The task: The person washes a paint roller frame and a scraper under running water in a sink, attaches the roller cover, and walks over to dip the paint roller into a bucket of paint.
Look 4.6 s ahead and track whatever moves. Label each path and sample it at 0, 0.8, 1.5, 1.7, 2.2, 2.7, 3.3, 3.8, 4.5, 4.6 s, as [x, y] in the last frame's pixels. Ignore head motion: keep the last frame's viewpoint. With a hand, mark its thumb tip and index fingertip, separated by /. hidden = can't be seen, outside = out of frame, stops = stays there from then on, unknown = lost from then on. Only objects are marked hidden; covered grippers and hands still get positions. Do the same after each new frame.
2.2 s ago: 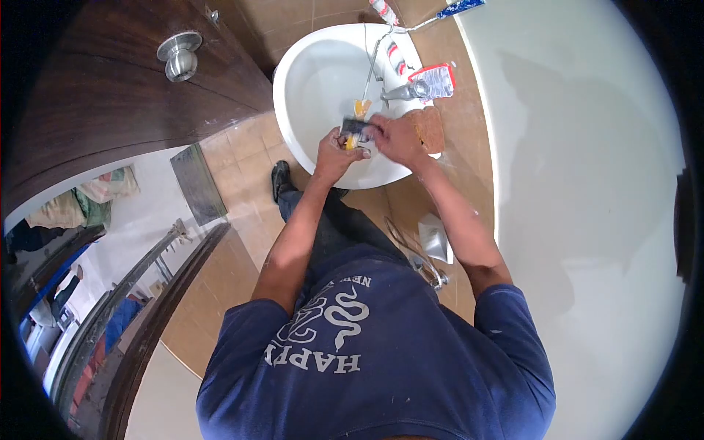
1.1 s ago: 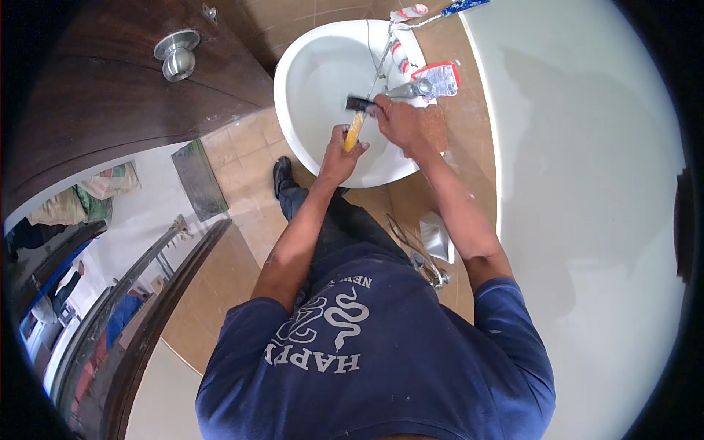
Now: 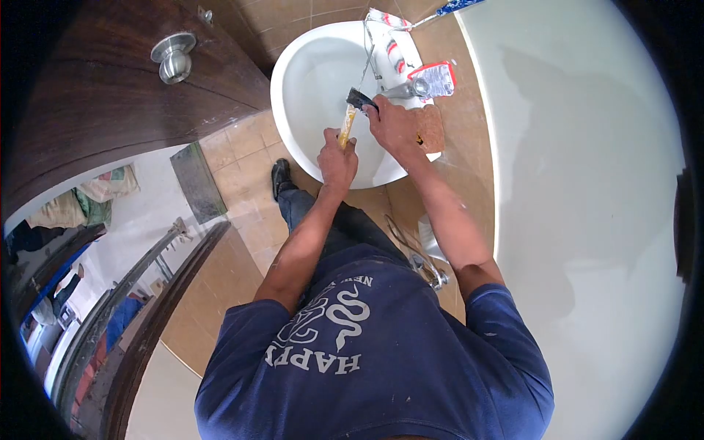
small dark flat scraper: [360, 99] [353, 99] [347, 132] [362, 102] [360, 116] [348, 137] [350, 135] [357, 99] [370, 94] [371, 95]
left hand: [351, 141]/[338, 133] [355, 141]/[341, 135] [370, 146]/[360, 139] [371, 148]/[362, 137] [365, 154]/[362, 136] [359, 150]/[360, 136] [348, 146]/[357, 139] [346, 142]/[361, 135] [356, 146]/[360, 139] [357, 146]/[360, 139]
right hand: [369, 107]/[379, 109] [361, 106]/[368, 103] [361, 128]/[365, 122] [373, 108]/[379, 110] [372, 123]/[376, 119] [362, 133]/[363, 128] [362, 137]/[364, 131] [368, 104]/[373, 106] [378, 104]/[384, 106] [379, 104]/[385, 106]

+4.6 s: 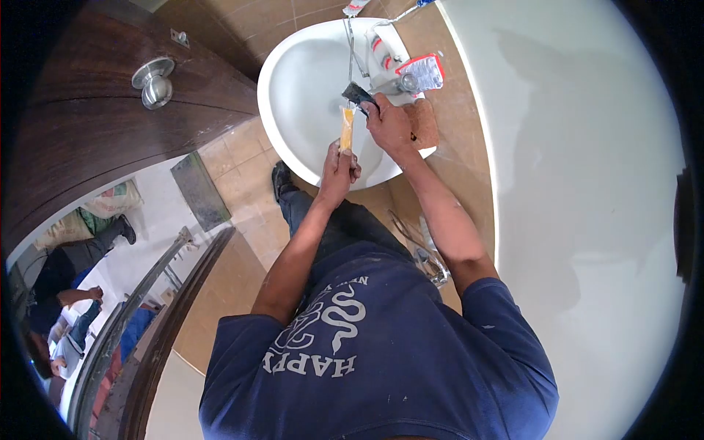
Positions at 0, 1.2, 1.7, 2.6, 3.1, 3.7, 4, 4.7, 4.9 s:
mini paint roller with yellow handle: [351, 75] [353, 84] [357, 100] [361, 102] [357, 83] [355, 78] [357, 87] [336, 88] [330, 86]
small dark flat scraper: [357, 96] [343, 107] [356, 86] [367, 84] [351, 100] [351, 96] [341, 116] [333, 122] [331, 138]
left hand: [347, 149]/[350, 141] [347, 153]/[339, 145] [356, 138]/[362, 146] [364, 133]/[358, 142] [361, 136]/[351, 141] [358, 137]/[347, 141] [357, 143]/[343, 142] [347, 149]/[334, 145] [342, 150]/[330, 145]
right hand: [366, 105]/[373, 106] [355, 109]/[364, 108] [363, 95]/[373, 96] [371, 95]/[379, 100] [364, 102]/[372, 102] [359, 106]/[364, 103] [356, 116]/[364, 113] [346, 124]/[354, 119] [341, 141]/[349, 136]

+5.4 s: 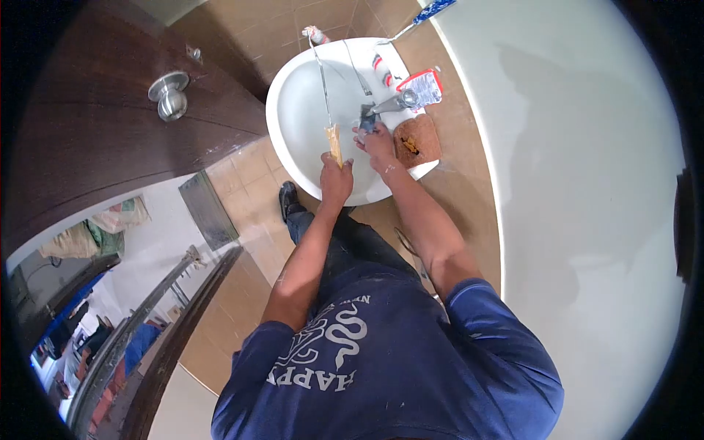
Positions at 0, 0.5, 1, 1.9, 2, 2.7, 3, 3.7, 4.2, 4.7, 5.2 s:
mini paint roller with yellow handle: [328, 108] [328, 115] [330, 113] [342, 111] [347, 108] [348, 84] [352, 91] [353, 91] [361, 91] stops
small dark flat scraper: [367, 119] [359, 115] [363, 111] [416, 129] [421, 128] [424, 136] stops
left hand: [349, 160]/[331, 154] [346, 163]/[329, 155] [349, 163]/[339, 155] [364, 154]/[356, 146] [373, 145]/[363, 138] [356, 94]/[364, 92] [373, 113]/[369, 101] [362, 115]/[363, 107] [371, 118]/[371, 112] [363, 114]/[376, 118] [370, 115]/[381, 118]
right hand: [362, 127]/[362, 126] [354, 121]/[358, 116] [358, 111]/[357, 120] [421, 137]/[426, 127] [424, 134]/[434, 120] [380, 149]/[381, 127] [376, 137]/[380, 122] [372, 121]/[371, 122] [377, 136]/[380, 126] [381, 129]/[377, 126] [378, 126]/[372, 123]

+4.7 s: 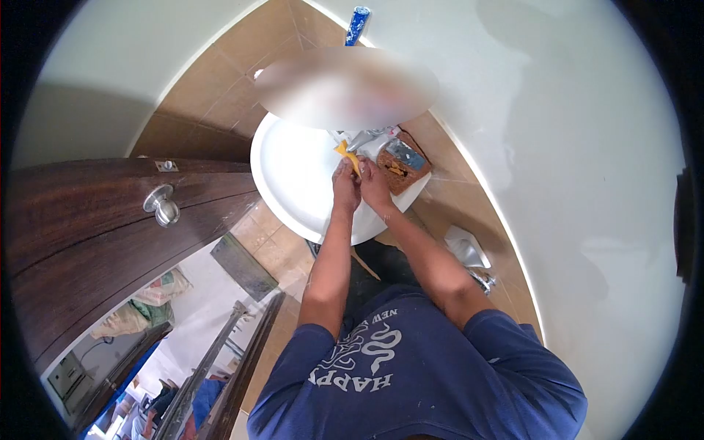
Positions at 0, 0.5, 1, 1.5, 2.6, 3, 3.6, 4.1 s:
mini paint roller with yellow handle: [331, 135] [331, 133] [329, 131] [329, 132] [332, 130] [335, 136] [321, 126] [306, 122]
left hand: [340, 156]/[354, 154] [345, 156]/[358, 153] [333, 148]/[350, 149] [339, 145]/[343, 139] [333, 144]/[347, 145] [339, 152]/[352, 155] [329, 137]/[338, 136] [321, 133]/[327, 130]
right hand: [361, 164]/[358, 160] [359, 161]/[354, 158] [358, 155]/[347, 164] [352, 159]/[345, 164] [351, 158]/[348, 178] [353, 155]/[346, 170] [346, 164]/[342, 157] [348, 152]/[345, 153]

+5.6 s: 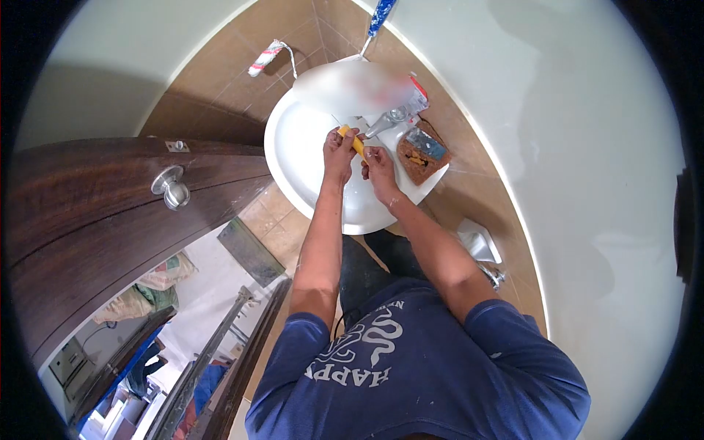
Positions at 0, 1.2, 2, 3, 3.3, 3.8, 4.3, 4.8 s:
mini paint roller with yellow handle: [331, 115] [312, 108] [327, 109] [335, 114] [337, 113] [335, 113] [325, 106] [304, 128]
left hand: [349, 131]/[347, 127] [344, 123]/[334, 121] [363, 139]/[373, 141] [341, 135]/[362, 133] [364, 142]/[367, 135] [342, 135]/[361, 138] [336, 130]/[352, 125] [307, 163]/[328, 161]
right hand: [366, 147]/[364, 153] [366, 138]/[364, 138] [382, 143]/[369, 140] [379, 156]/[372, 176] [379, 150]/[374, 157] [375, 156]/[372, 157] [371, 146]/[370, 146] [361, 137]/[358, 130]

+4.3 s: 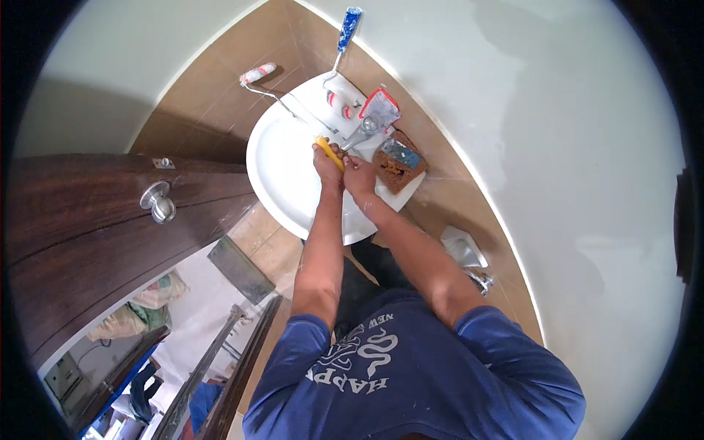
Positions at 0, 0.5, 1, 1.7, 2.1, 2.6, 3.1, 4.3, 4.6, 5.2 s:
mini paint roller with yellow handle: [303, 122] [281, 144] [299, 178] [292, 225] [281, 245] [267, 272] [281, 270] [542, 407] outside [497, 407]
left hand: [314, 145]/[329, 140] [285, 177]/[305, 175] [297, 222]/[316, 223] [285, 275]/[306, 275] [272, 287]/[289, 291] [271, 318]/[277, 318] [279, 318]/[288, 319] [364, 297]/[373, 285] [295, 284]/[295, 279] [310, 298]/[309, 296]
right hand: [347, 159]/[347, 159] [337, 151]/[335, 144] [338, 153]/[335, 153] [359, 156]/[354, 163] [372, 138]/[368, 121] [377, 126]/[375, 119] [402, 154]/[409, 153] [499, 415]/[500, 406] outside [476, 422]/[472, 421]

